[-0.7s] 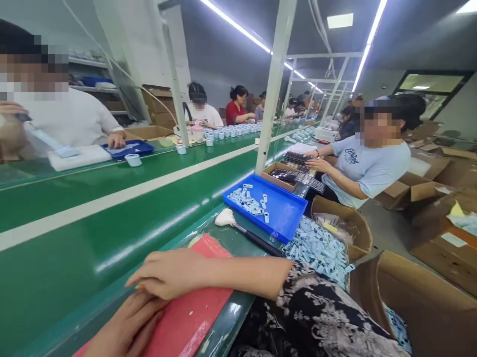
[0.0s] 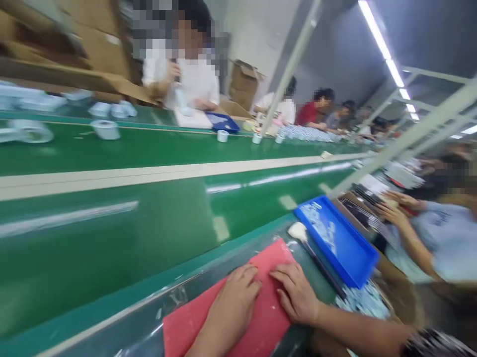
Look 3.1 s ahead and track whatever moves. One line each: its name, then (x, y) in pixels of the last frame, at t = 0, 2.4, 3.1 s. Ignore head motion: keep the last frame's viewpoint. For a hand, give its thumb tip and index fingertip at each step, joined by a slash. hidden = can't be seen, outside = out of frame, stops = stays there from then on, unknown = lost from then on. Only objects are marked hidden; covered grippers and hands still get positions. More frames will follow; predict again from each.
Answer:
open cardboard box partly filled with small light-blue parts: (449, 317) outside outside
left hand: (248, 288)/(259, 284) outside outside
right hand: (277, 286)/(267, 272) outside outside

